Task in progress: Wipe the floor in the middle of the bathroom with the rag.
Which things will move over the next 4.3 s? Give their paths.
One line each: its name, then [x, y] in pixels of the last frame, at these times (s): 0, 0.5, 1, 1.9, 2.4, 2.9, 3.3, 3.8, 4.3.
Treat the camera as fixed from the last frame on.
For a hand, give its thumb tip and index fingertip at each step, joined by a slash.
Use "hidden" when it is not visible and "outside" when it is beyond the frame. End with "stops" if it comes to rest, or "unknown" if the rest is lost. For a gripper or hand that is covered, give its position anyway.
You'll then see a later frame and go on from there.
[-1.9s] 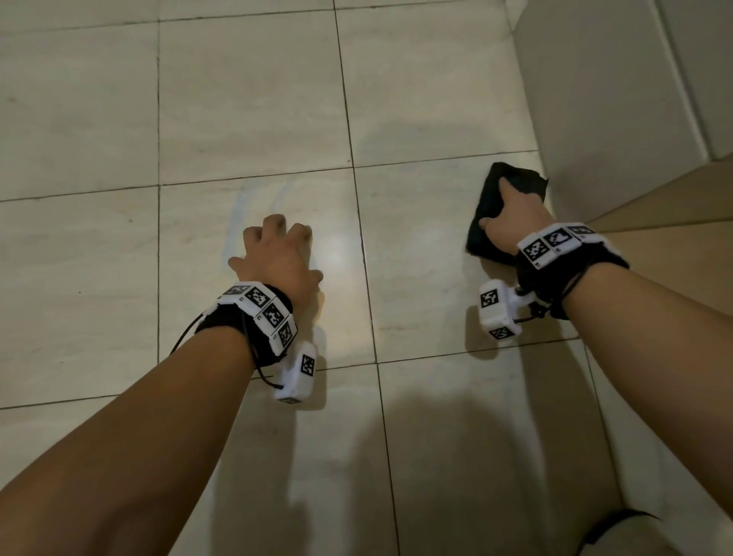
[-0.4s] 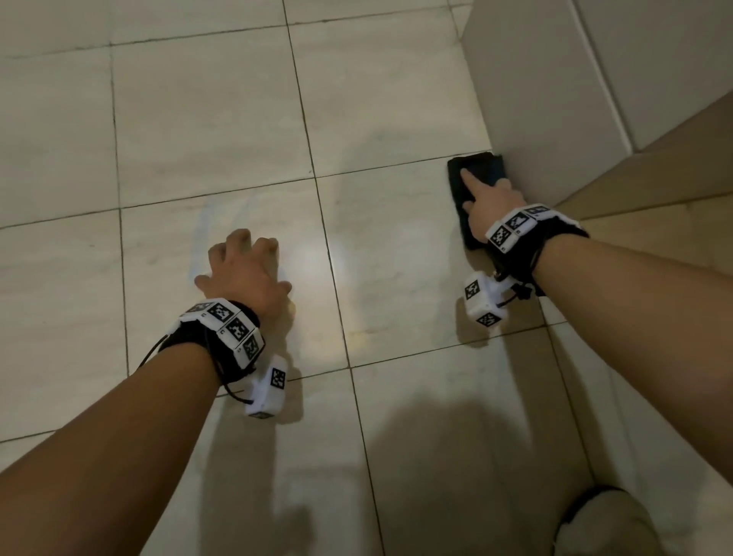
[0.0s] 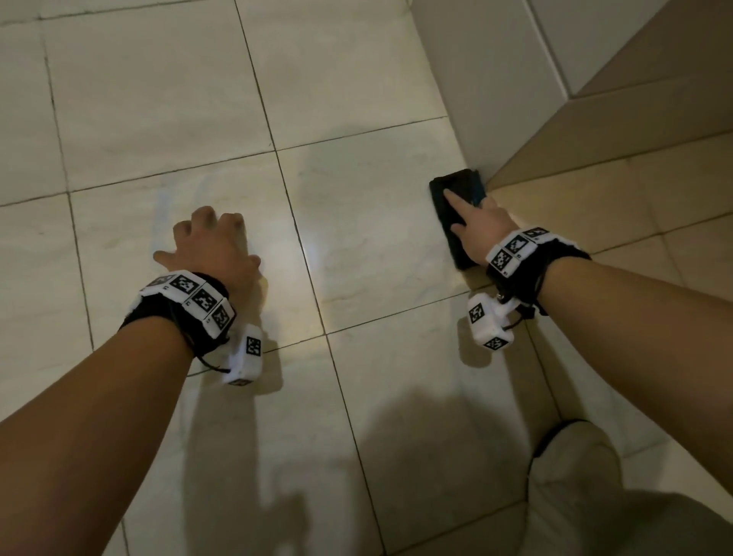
dark folded rag: [462, 217] [472, 240] [400, 256] [427, 242] [470, 240] [339, 262] [307, 223] [411, 169] [349, 236]
left hand: [257, 258]/[238, 224] [269, 275]/[255, 238] [274, 279]/[256, 238] [274, 278]/[259, 236] [273, 278]/[258, 238] [273, 277]/[259, 238] [274, 276]/[259, 235] [272, 275]/[258, 235] [255, 284]/[236, 248]
right hand: [455, 223]/[448, 187] [464, 275]/[458, 208] [395, 292]/[383, 222] [416, 277]/[407, 206] [459, 276]/[450, 206] [341, 297]/[316, 234] [292, 238]/[284, 194] [391, 181]/[395, 139] [343, 246]/[323, 214]

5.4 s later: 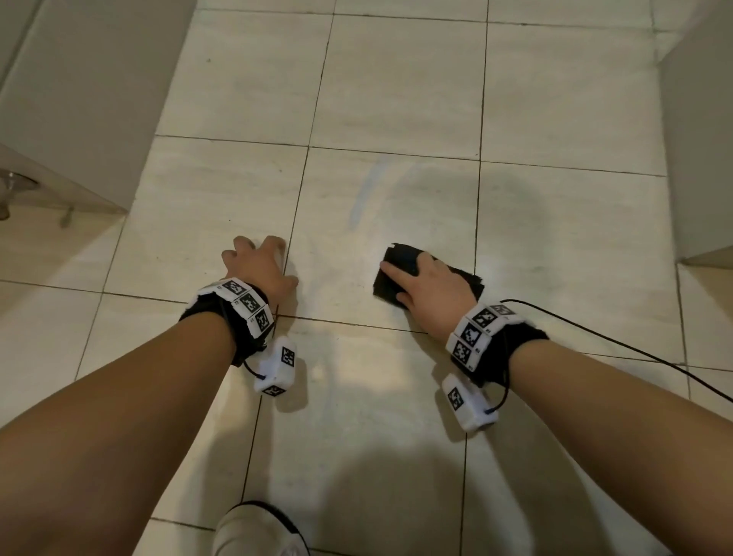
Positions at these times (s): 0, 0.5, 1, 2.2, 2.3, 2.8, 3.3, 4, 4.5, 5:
dark folded rag: [425, 282] [401, 254] [436, 176] [408, 229] [414, 208] [433, 173] [383, 190] [378, 265] [392, 173] [374, 213]
left hand: [295, 278]/[280, 245] [288, 246]/[271, 218] [286, 246]/[271, 218] [288, 247]/[270, 214] [288, 246]/[271, 212] [287, 248]/[266, 215] [290, 249]/[270, 216] [282, 248]/[260, 211] [285, 252]/[252, 209] [286, 251]/[253, 207]
right hand: [399, 288]/[386, 258] [376, 260]/[369, 229] [421, 175]/[425, 144] [382, 238]/[372, 208] [392, 216]/[383, 186] [418, 171]/[421, 143] [364, 194]/[355, 167] [351, 274]/[336, 245] [374, 176]/[375, 146] [349, 222]/[339, 192]

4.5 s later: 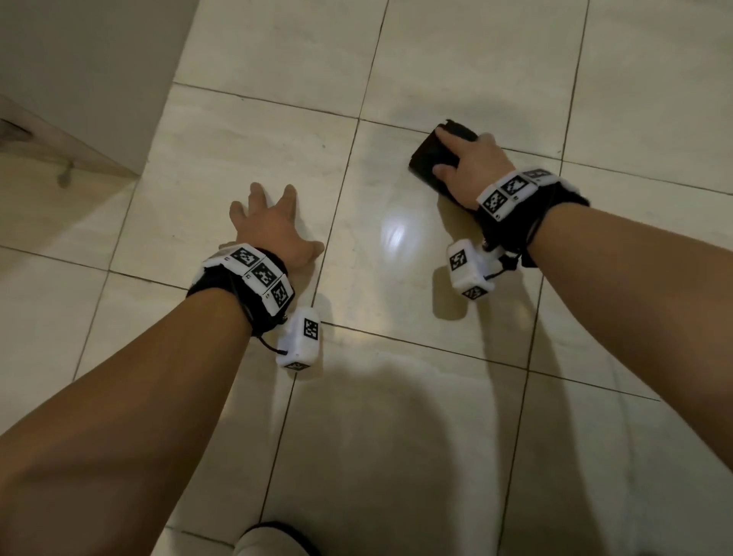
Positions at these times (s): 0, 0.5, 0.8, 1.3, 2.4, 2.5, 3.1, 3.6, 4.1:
dark folded rag: [456, 164] [432, 212] [420, 265] [402, 245] [380, 238] [381, 260] [427, 301] [354, 284] [439, 312]
left hand: [321, 245]/[286, 189] [321, 243]/[287, 187] [322, 247]/[286, 191] [320, 245]/[286, 188] [309, 246]/[287, 185] [308, 246]/[286, 185] [310, 265]/[289, 206] [301, 272]/[291, 207] [305, 273]/[291, 208]
right hand: [435, 166]/[439, 128] [402, 219]/[392, 182] [391, 272]/[379, 231] [368, 251]/[363, 219] [346, 245]/[338, 214] [349, 271]/[336, 239] [394, 313]/[382, 280] [315, 295]/[314, 261] [400, 321]/[395, 282]

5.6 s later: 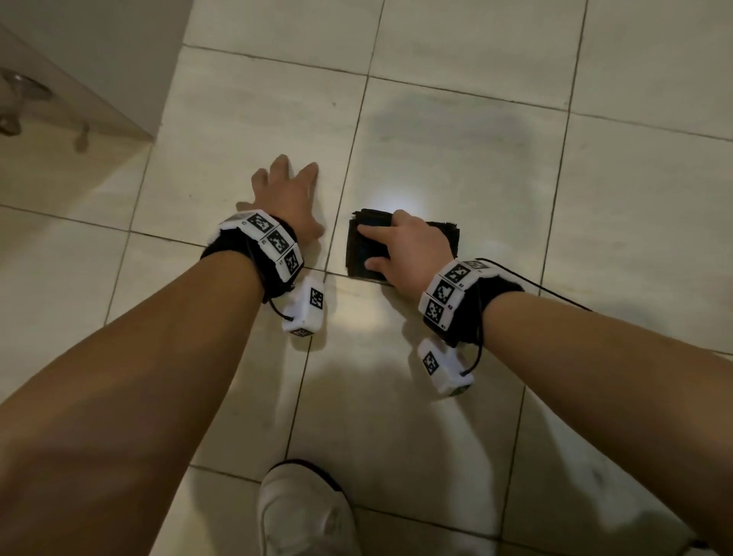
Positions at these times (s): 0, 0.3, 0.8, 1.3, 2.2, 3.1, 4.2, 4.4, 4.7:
dark folded rag: [401, 246] [387, 211] [418, 129] [522, 151] [547, 241] [600, 230] [359, 433] [359, 444] [390, 478]
left hand: [320, 231]/[312, 171] [320, 229]/[312, 158] [319, 230]/[313, 159] [321, 232]/[312, 166] [336, 253]/[334, 211] [371, 262]/[339, 220] outside outside outside
right hand: [369, 256]/[363, 222] [355, 221]/[351, 189] [395, 128]/[398, 98] [502, 142]/[520, 114] [518, 239]/[519, 205] [572, 229]/[583, 196] [341, 448]/[319, 420] [347, 458]/[320, 436] [373, 505]/[344, 474]

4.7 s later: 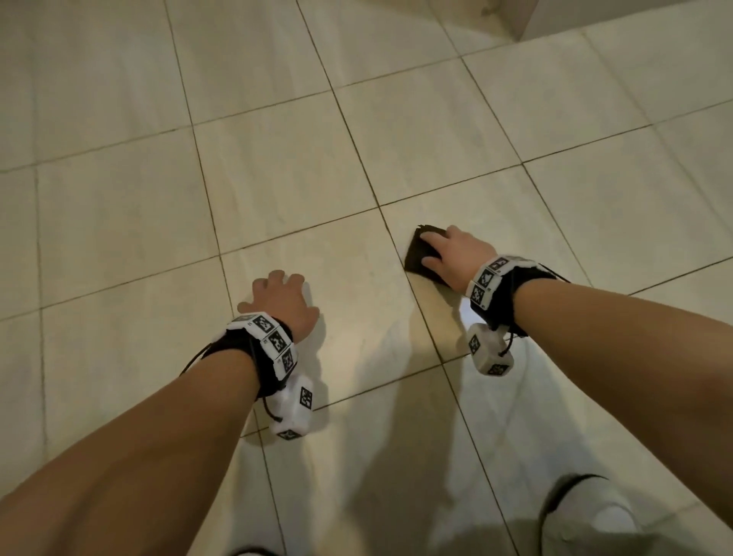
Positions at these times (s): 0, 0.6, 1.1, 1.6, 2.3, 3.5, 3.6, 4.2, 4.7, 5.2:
dark folded rag: [442, 258] [449, 257] [449, 257] [422, 214] [429, 239] [509, 194] [509, 194] [432, 222] [452, 281] [472, 322]
left hand: [314, 304]/[301, 277] [329, 293]/[319, 265] [333, 267]/[321, 237] [334, 251]/[320, 220] [335, 254]/[318, 222] [336, 254]/[317, 226] [336, 255]/[317, 227] [338, 256]/[317, 227] [335, 272]/[321, 239] [339, 281]/[328, 249]
right hand: [424, 252]/[423, 231] [424, 255]/[426, 230] [419, 259]/[425, 230] [396, 216]/[400, 191] [405, 243]/[406, 216] [490, 185]/[503, 167] [492, 183]/[507, 167] [406, 223]/[411, 197] [424, 284]/[419, 255] [446, 333]/[430, 305]

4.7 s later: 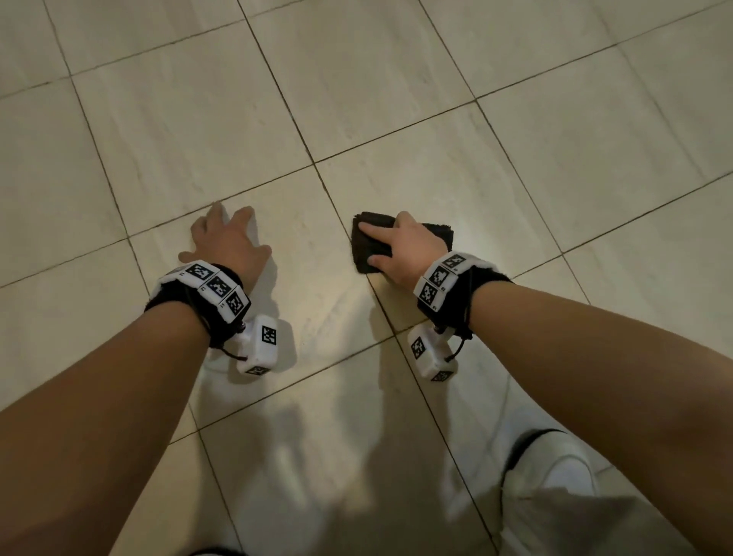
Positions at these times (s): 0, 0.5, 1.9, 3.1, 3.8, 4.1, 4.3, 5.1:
dark folded rag: [400, 244] [423, 287] [391, 233] [372, 178] [363, 202] [365, 227] [360, 247] [312, 336]
left hand: [267, 246]/[247, 209] [273, 256]/[256, 220] [285, 244]/[269, 202] [285, 243]/[263, 198] [154, 315]/[132, 283] [164, 324]/[143, 287] [162, 337]/[142, 303] [167, 347]/[151, 311]
right hand: [369, 250]/[362, 218] [396, 302]/[378, 273] [362, 236]/[358, 208] [346, 179]/[345, 152] [337, 200]/[337, 177] [339, 229]/[336, 202] [333, 256]/[326, 226] [286, 354]/[262, 331]

